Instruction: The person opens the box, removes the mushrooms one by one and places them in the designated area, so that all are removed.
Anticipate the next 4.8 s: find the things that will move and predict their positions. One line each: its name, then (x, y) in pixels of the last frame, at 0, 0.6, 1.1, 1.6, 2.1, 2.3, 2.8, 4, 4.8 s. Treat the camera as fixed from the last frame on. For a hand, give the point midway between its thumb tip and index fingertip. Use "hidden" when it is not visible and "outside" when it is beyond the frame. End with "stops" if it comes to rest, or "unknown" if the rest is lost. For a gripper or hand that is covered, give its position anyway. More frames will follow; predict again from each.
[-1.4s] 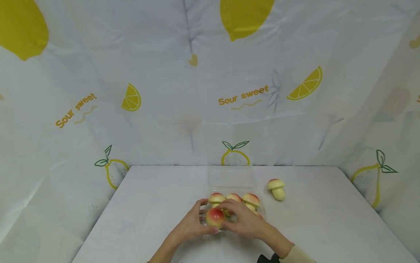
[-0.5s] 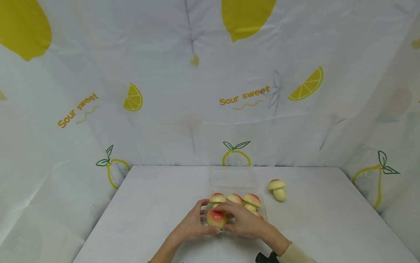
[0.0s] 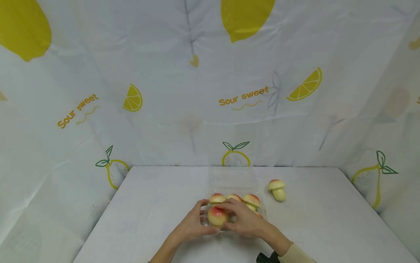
yellow toy mushroom with red cap: (218, 216) (225, 212) (236, 207) (245, 202) (258, 199) (263, 197) (275, 197) (295, 186) (298, 185)
right hand: (223, 218) (232, 211) (241, 206) (252, 201) (265, 197) (270, 196) (282, 197) (304, 185) (306, 183)

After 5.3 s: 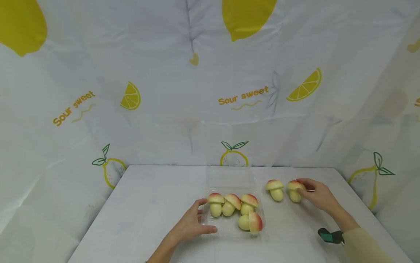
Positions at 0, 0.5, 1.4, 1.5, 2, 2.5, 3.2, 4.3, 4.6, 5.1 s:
yellow toy mushroom with red cap: (251, 223) (251, 223) (251, 223) (251, 223) (251, 223) (251, 223) (251, 223) (241, 222) (236, 222) (235, 223)
right hand: (303, 186) (300, 185) (302, 186) (301, 186) (288, 189) (276, 196) (260, 212) (247, 221) (239, 220) (237, 219)

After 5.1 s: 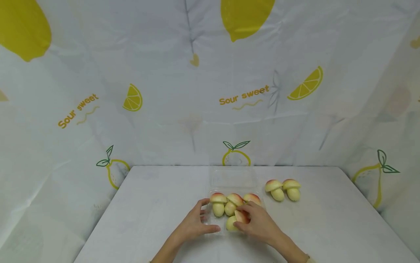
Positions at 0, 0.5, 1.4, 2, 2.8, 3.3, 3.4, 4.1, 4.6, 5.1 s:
yellow toy mushroom with red cap: (237, 222) (243, 217) (264, 207) (282, 199) (300, 188) (313, 183) (315, 184) (316, 186) (314, 192) (311, 193)
right hand: (240, 219) (246, 213) (270, 202) (288, 194) (310, 182) (323, 178) (324, 178) (324, 180) (321, 185) (317, 187)

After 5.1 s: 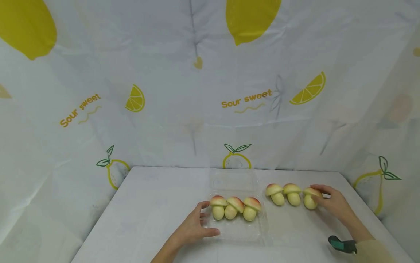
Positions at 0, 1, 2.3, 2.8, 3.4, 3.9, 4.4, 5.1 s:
right hand: (318, 191) (314, 189) (279, 196) (264, 199) (255, 199) (254, 202) (255, 201) (260, 196)

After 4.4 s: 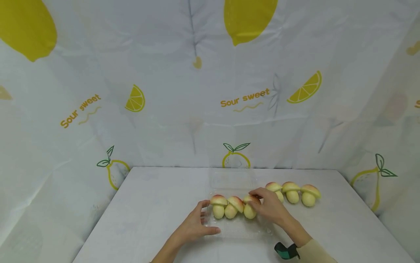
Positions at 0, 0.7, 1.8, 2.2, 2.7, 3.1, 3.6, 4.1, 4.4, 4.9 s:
yellow toy mushroom with red cap: (251, 207) (253, 202) (290, 197) (303, 199) (313, 206) (316, 212) stops
right hand: (255, 199) (259, 194) (298, 190) (310, 192) (322, 199) (323, 204) (322, 208) (321, 209) (320, 207) (307, 204)

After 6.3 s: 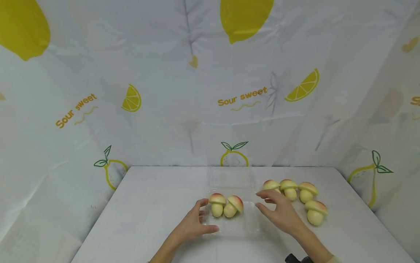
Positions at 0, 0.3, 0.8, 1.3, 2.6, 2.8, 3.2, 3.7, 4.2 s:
yellow toy mushroom with red cap: (233, 206) (233, 206) (233, 206) (233, 206) (239, 203) (241, 202) (249, 202) (261, 204) (275, 204)
right hand: (261, 202) (254, 201) (243, 200) (239, 201) (244, 197) (246, 196) (253, 197) (265, 199) (280, 198)

